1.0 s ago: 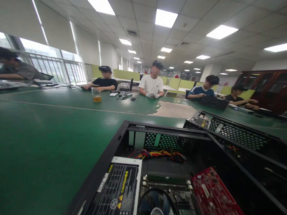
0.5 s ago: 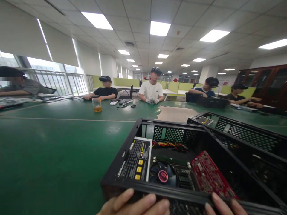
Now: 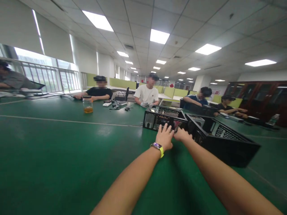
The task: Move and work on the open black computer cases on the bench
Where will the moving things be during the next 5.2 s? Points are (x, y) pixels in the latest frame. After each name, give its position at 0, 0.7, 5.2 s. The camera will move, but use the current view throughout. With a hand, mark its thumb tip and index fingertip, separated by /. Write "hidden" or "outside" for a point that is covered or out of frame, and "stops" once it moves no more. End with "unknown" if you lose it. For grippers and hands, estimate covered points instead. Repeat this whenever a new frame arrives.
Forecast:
left hand: (172, 143)/(172, 130) (153, 188)/(153, 168) unknown
right hand: (177, 132)/(178, 128) (204, 136)/(207, 141) unknown

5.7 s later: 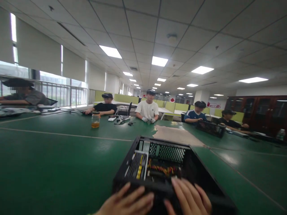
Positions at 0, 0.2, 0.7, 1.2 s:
open black computer case with perforated front: (164, 176) (160, 138) (155, 130) (155, 130)
right hand: (168, 172)/(167, 158) (161, 152)/(163, 142) outside outside

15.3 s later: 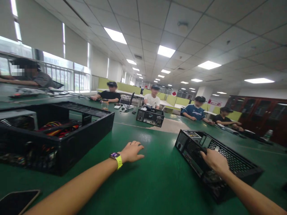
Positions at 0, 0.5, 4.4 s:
open black computer case with red card: (215, 162) (189, 176) (179, 178)
left hand: (143, 158)/(144, 149) (179, 155)/(177, 144) unknown
right hand: (200, 151)/(205, 157) (195, 203)/(202, 205) (172, 166)/(169, 164)

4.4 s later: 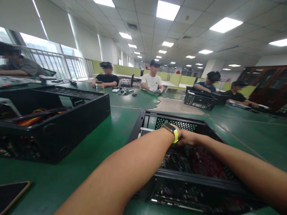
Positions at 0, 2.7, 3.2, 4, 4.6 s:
open black computer case with red card: (188, 164) (188, 164) (188, 164) (188, 164) (190, 172)

